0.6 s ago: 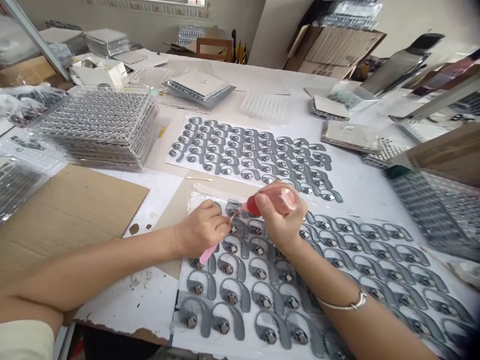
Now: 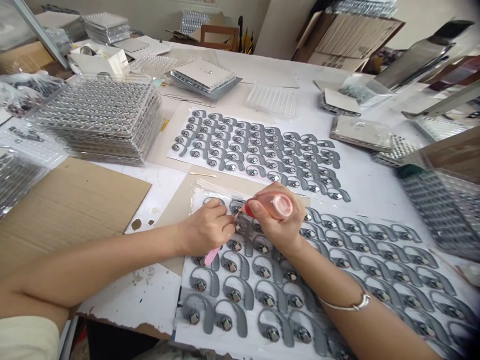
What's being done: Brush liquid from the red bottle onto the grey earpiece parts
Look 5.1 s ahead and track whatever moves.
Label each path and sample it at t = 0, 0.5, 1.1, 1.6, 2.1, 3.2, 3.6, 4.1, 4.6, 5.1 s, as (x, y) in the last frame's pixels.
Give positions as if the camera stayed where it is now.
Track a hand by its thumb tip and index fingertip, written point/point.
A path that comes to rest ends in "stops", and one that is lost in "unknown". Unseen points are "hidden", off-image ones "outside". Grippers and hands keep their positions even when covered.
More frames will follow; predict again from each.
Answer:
red squeeze bottle: (269, 206) (269, 206) (271, 206) (272, 205) (273, 206) (275, 208) (275, 212) (275, 213) (275, 212) (273, 215)
pink-handled brush: (219, 243) (219, 245) (219, 245) (218, 245) (218, 245) (218, 243) (217, 239) (216, 230) (215, 225) (212, 212)
left hand: (235, 226)/(224, 233) (234, 226)/(224, 233) (235, 226)/(224, 232) (235, 227)/(223, 234) (234, 226)/(224, 232) (233, 227)/(225, 231) (231, 222)/(228, 228) (227, 220)/(230, 224) (230, 219)/(231, 222) (230, 214)/(230, 216)
right hand: (249, 200)/(258, 201) (251, 200)/(259, 201) (251, 200)/(260, 201) (253, 198)/(262, 202) (253, 199)/(262, 203) (254, 201)/(263, 205) (254, 203)/(264, 208) (253, 205)/(262, 209) (253, 204)/(263, 209) (251, 208)/(259, 210)

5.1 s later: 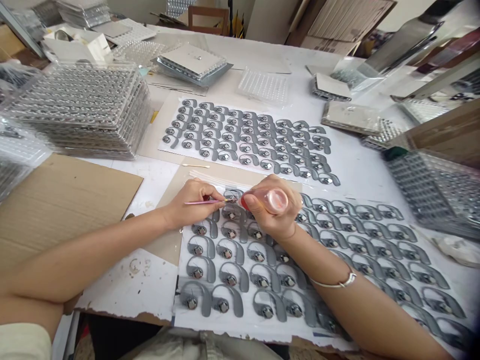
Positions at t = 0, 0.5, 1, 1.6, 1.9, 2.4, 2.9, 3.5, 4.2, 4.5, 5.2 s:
red squeeze bottle: (265, 201) (264, 201) (350, 138) (324, 182) (301, 191) (293, 194) (294, 195) (296, 194) (297, 197) (306, 197) (299, 198)
pink-handled brush: (206, 202) (206, 199) (208, 192) (243, 230) (241, 238) stops
left hand: (224, 204)/(224, 205) (227, 203)/(223, 203) (228, 201)/(222, 201) (256, 214)/(250, 218) (256, 217)/(248, 221) (255, 216)/(246, 221) (257, 217)/(246, 222) (255, 217)/(247, 221) (256, 217)/(245, 222) (256, 215)/(245, 220) (254, 215)/(242, 223)
right hand: (244, 195)/(252, 197) (243, 196)/(251, 197) (397, 88)/(356, 131) (306, 171)/(305, 182) (279, 184)/(288, 187) (272, 189)/(282, 188) (274, 189)/(284, 190) (275, 189)/(285, 191) (275, 191)/(283, 194) (284, 191)/(291, 193) (276, 191)/(285, 194)

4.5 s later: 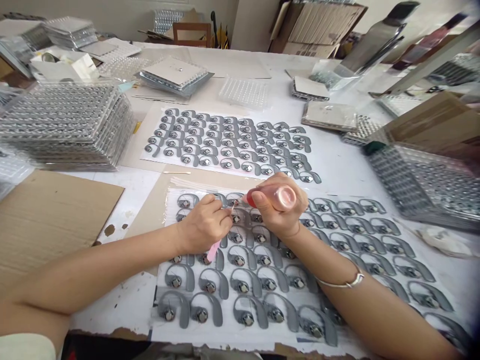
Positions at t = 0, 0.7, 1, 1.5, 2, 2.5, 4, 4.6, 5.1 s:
red squeeze bottle: (272, 197) (267, 199) (267, 199) (268, 200) (268, 202) (267, 203) hidden (283, 217) (266, 218)
pink-handled brush: (217, 241) (218, 241) (218, 240) (216, 230) (212, 216) (211, 214) (212, 201) (213, 254) (214, 261)
left hand: (232, 217)/(224, 224) (231, 217)/(221, 227) (230, 217)/(220, 226) (228, 214)/(228, 217) (228, 211)/(228, 215) (228, 211)/(228, 213) (227, 206)/(227, 208) (231, 238)/(225, 241) (231, 238)/(219, 245)

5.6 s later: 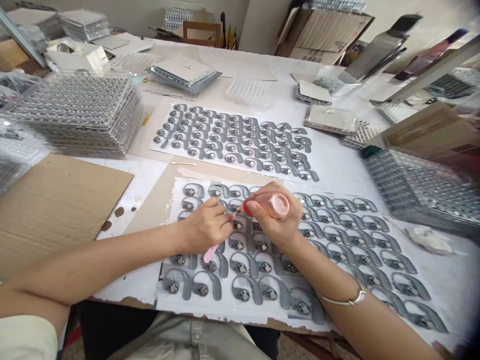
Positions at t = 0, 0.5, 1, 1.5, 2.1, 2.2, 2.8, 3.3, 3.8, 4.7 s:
red squeeze bottle: (267, 205) (267, 205) (268, 205) (268, 206) (269, 208) (270, 208) (277, 208) (273, 208) (273, 211) (271, 214)
pink-handled brush: (217, 243) (217, 242) (217, 243) (216, 243) (216, 242) (216, 242) (216, 241) (216, 240) (216, 234) (214, 225)
left hand: (233, 223)/(222, 230) (233, 223)/(221, 230) (234, 222)/(222, 229) (234, 222)/(222, 228) (234, 223)/(224, 228) (235, 223)/(225, 228) (233, 222)/(226, 226) (233, 222)/(227, 226) (228, 220)/(229, 224) (227, 218)/(228, 222)
right hand: (247, 201)/(256, 201) (247, 200)/(256, 201) (249, 199)/(258, 201) (249, 200)/(257, 202) (249, 201)/(256, 205) (249, 201)/(257, 204) (256, 201)/(265, 203) (253, 201)/(262, 205) (251, 204)/(259, 209) (250, 207)/(258, 211)

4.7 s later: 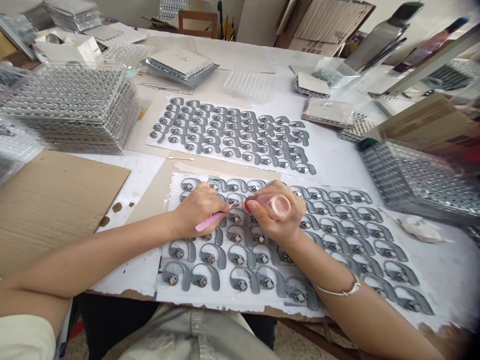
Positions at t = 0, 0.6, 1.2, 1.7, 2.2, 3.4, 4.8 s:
red squeeze bottle: (268, 206) (266, 206) (267, 207) (267, 205) (265, 205) (292, 217) (270, 218)
pink-handled brush: (212, 219) (211, 211) (210, 209) (209, 205) (209, 204) (212, 252) (212, 257)
left hand: (225, 212)/(226, 215) (227, 209)/(226, 213) (226, 209)/(227, 211) (225, 208)/(227, 208) (225, 208)/(227, 208) (231, 235)/(228, 238) (231, 235)/(219, 243)
right hand: (248, 200)/(255, 203) (247, 201)/(253, 204) (248, 202)/(254, 205) (248, 201)/(254, 205) (247, 201)/(253, 204) (274, 210)/(278, 208) (250, 212)/(259, 211)

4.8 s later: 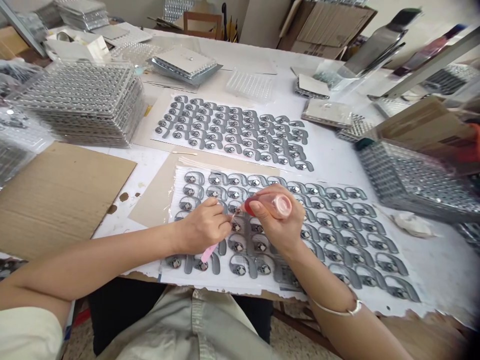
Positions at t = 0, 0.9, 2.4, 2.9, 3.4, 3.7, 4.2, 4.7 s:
red squeeze bottle: (269, 205) (270, 206) (275, 210) (272, 211) stops
pink-handled brush: (214, 243) (214, 243) (213, 239) (214, 240) (214, 239) (214, 239) (213, 232) (211, 228)
left hand: (232, 223)/(220, 231) (232, 223)/(219, 230) (228, 223)/(226, 227) (230, 223)/(226, 227) (229, 223)/(227, 227) (227, 223)/(227, 227) stops
right hand: (251, 200)/(259, 200) (252, 200)/(259, 200) (255, 203)/(263, 204) (252, 205)/(262, 206) (253, 205)/(263, 205) (252, 205)/(262, 206) (252, 207)/(261, 211) (254, 207)/(263, 210)

